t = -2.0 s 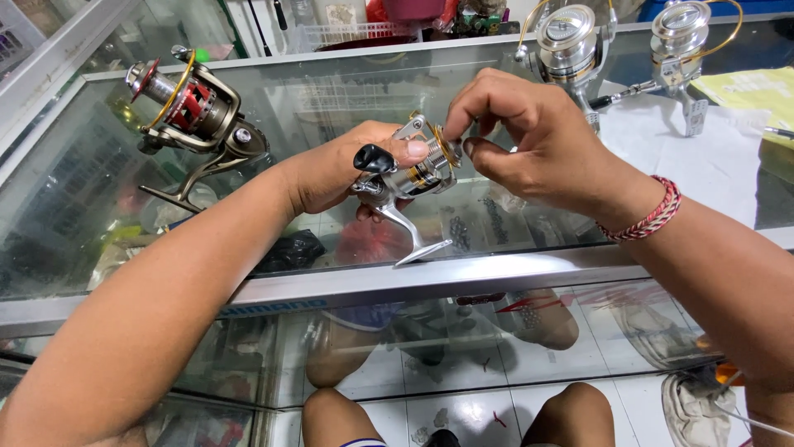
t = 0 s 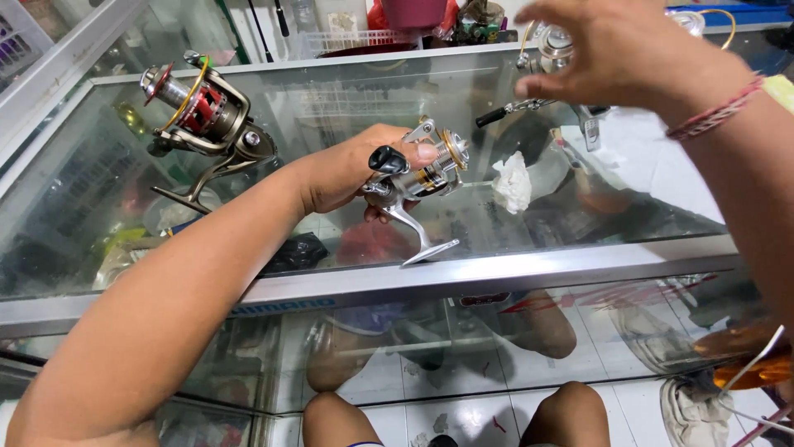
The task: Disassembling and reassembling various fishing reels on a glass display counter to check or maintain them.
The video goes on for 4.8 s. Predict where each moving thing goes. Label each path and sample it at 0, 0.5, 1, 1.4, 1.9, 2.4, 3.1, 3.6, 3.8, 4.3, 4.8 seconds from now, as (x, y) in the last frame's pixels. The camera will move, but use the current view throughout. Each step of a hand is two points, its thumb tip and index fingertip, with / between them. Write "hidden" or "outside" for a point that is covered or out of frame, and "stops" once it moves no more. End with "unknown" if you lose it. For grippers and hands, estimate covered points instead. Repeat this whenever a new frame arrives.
large silver reel with gold bail: (558, 50) (564, 61) (587, 54) stops
left hand: (434, 153)/(440, 178) (430, 156)/(440, 172) (424, 168)/(439, 171) (426, 162)/(428, 174) stops
right hand: (517, 98)/(520, 17) (564, 69)/(548, 40) (471, 94)/(474, 111) (439, 167)/(431, 124) (452, 149)/(450, 139) (477, 136)/(467, 144) (455, 135)/(449, 126) (438, 164)/(427, 130) (451, 146)/(457, 146) (453, 145)/(453, 137) (452, 139)/(449, 137)

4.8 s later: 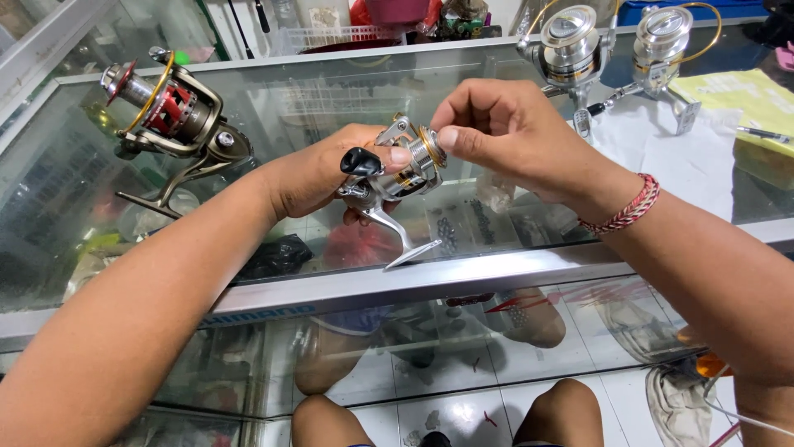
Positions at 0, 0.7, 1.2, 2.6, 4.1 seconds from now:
small silver spinning reel body: (373, 189) (374, 190) (375, 189) (376, 190) (333, 91)
left hand: (410, 159)/(408, 175) (408, 158)/(411, 175) (410, 160)/(409, 174) (410, 160)/(410, 176) (359, 104)/(347, 65)
right hand: (436, 139)/(433, 136) (444, 144)/(417, 117) (461, 156)/(448, 171) (428, 172)/(415, 130) (436, 134)/(418, 141)

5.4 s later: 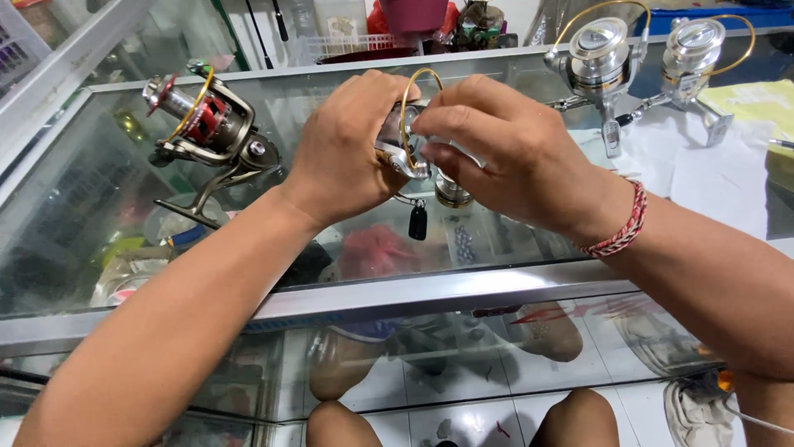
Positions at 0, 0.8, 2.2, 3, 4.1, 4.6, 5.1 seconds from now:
small silver spinning reel body: (399, 139) (374, 111) (373, 115) (372, 118) (376, 119) (378, 121) (380, 129)
small dark washer: hidden hidden (429, 229) (429, 229) hidden (421, 228) (443, 128)
left hand: (422, 135)/(415, 105) (370, 135)/(377, 93) (380, 142)/(388, 101) (379, 148)/(390, 104) (384, 150)/(396, 107) (381, 150)/(395, 108) (384, 158)/(405, 121)
right hand: (428, 146)/(420, 129) (426, 209)/(416, 212) (442, 206)/(425, 216) (446, 185)/(434, 183) (425, 231)/(423, 228) (436, 232)/(435, 234) (449, 139)/(442, 126)

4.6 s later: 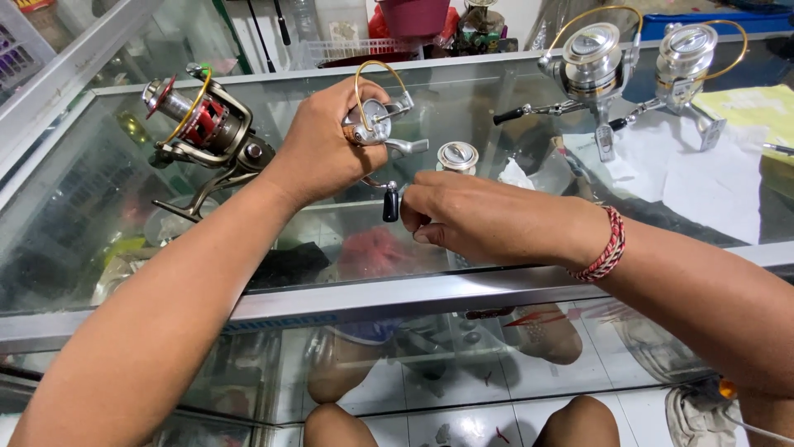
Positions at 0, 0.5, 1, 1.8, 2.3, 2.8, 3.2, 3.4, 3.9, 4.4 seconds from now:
small silver spinning reel body: (371, 127) (373, 134) (388, 140) (394, 144) (392, 133) (395, 145) (336, 90) (340, 92) (356, 106) (363, 116)
small dark washer: (413, 232) (432, 134) (434, 127) (433, 133) (437, 122) (418, 138) hidden hidden hidden hidden
thin metal washer: (435, 227) (435, 227) (435, 227) (435, 227) (435, 227) (435, 227) (435, 227) (435, 223) (435, 211) (434, 200)
left hand: (375, 155)/(388, 114) (377, 163)/(397, 126) (394, 165)/(409, 118) (416, 166)/(420, 121) (400, 133)/(393, 101) (387, 145)/(396, 113) (346, 106)/(339, 76) (354, 112)/(346, 76) (371, 128)/(366, 88) (380, 135)/(380, 99)
right hand: (428, 236)/(427, 238) (438, 145)/(431, 132) (435, 137)/(433, 120) (431, 128)/(439, 123) (440, 116)/(441, 111) (423, 135)/(419, 127) (438, 171)/(428, 170) (438, 227)/(444, 233) (443, 226)/(450, 231) (449, 205)/(446, 201)

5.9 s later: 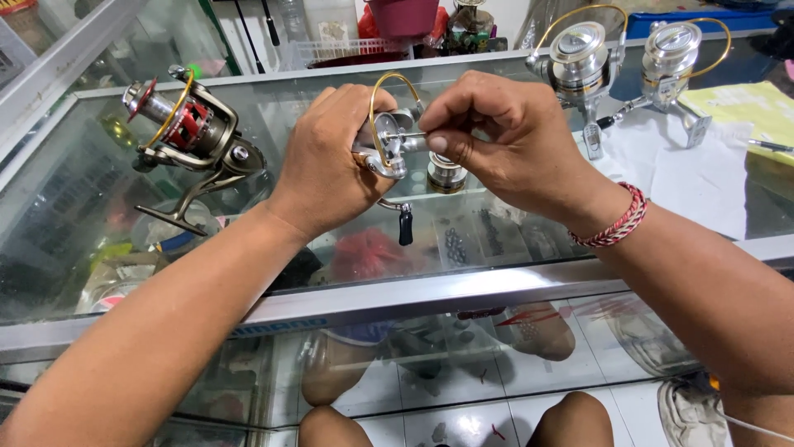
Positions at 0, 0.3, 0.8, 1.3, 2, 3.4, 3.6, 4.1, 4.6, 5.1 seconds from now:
small silver spinning reel body: (385, 143) (386, 144) (385, 139) (382, 138) (386, 146) (357, 134) (380, 163) (397, 190) (400, 176) (372, 188)
silver spool with gold rings: (447, 171) (447, 171) (447, 171) (447, 171) (447, 171) (459, 135) (475, 82) (439, 117) (427, 132) (403, 153)
silver drag knob: hidden hidden hidden hidden hidden hidden (479, 44) (440, 83) (440, 99) (443, 143)
left hand: (394, 149)/(393, 117) (390, 152)/(394, 119) (379, 152)/(380, 120) (369, 158)/(377, 120) (384, 159)/(390, 121) (386, 135)/(363, 118) (416, 165)/(406, 154) (434, 181)/(424, 176) (430, 181)/(417, 166) (401, 189)/(407, 170)
right hand: (422, 139)/(426, 132) (419, 138)/(426, 136) (434, 127)/(430, 132) (432, 127)/(429, 129) (434, 138)/(425, 138) (450, 129)/(438, 106) (501, 44)/(456, 44) (454, 82)/(413, 85) (443, 118)/(412, 81) (428, 165)/(409, 118)

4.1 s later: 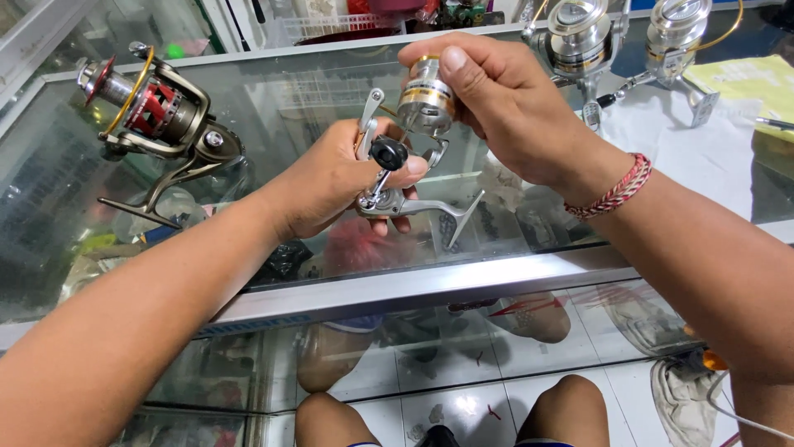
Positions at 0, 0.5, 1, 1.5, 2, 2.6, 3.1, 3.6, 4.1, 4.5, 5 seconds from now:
small silver spinning reel body: (385, 180) (387, 165) (358, 178) (350, 175) (339, 126) (361, 142) (369, 147) (372, 147) (371, 144) (369, 145) (375, 152)
silver spool with gold rings: (427, 99) (411, 116) (389, 139) (378, 143) (356, 102) (378, 126) (387, 132) (388, 133) (389, 133) (387, 133) (396, 136)
silver drag knob: (429, 60) (428, 78) (433, 127) hidden hidden (455, 191) (455, 191) (455, 191) (462, 196) (424, 123) (420, 129)
left hand: (425, 169)/(414, 163) (419, 170)/(406, 153) (389, 180)/(396, 158) (372, 196)/(401, 162) (383, 159)/(374, 114) (398, 175)/(396, 134) (403, 175)/(403, 141) (400, 189)/(401, 135) (402, 182)/(404, 127) (406, 174)/(408, 133) (414, 179)/(419, 134)
right hand: (445, 59)/(400, 63) (432, 100)/(397, 58) (418, 152)/(397, 101) (409, 165)/(372, 106) (493, 154)/(467, 164) (441, 142)/(411, 125) (448, 139)/(466, 135) (472, 190)/(464, 172) (475, 208)/(466, 196) (419, 150)/(429, 118) (417, 152)/(426, 124)

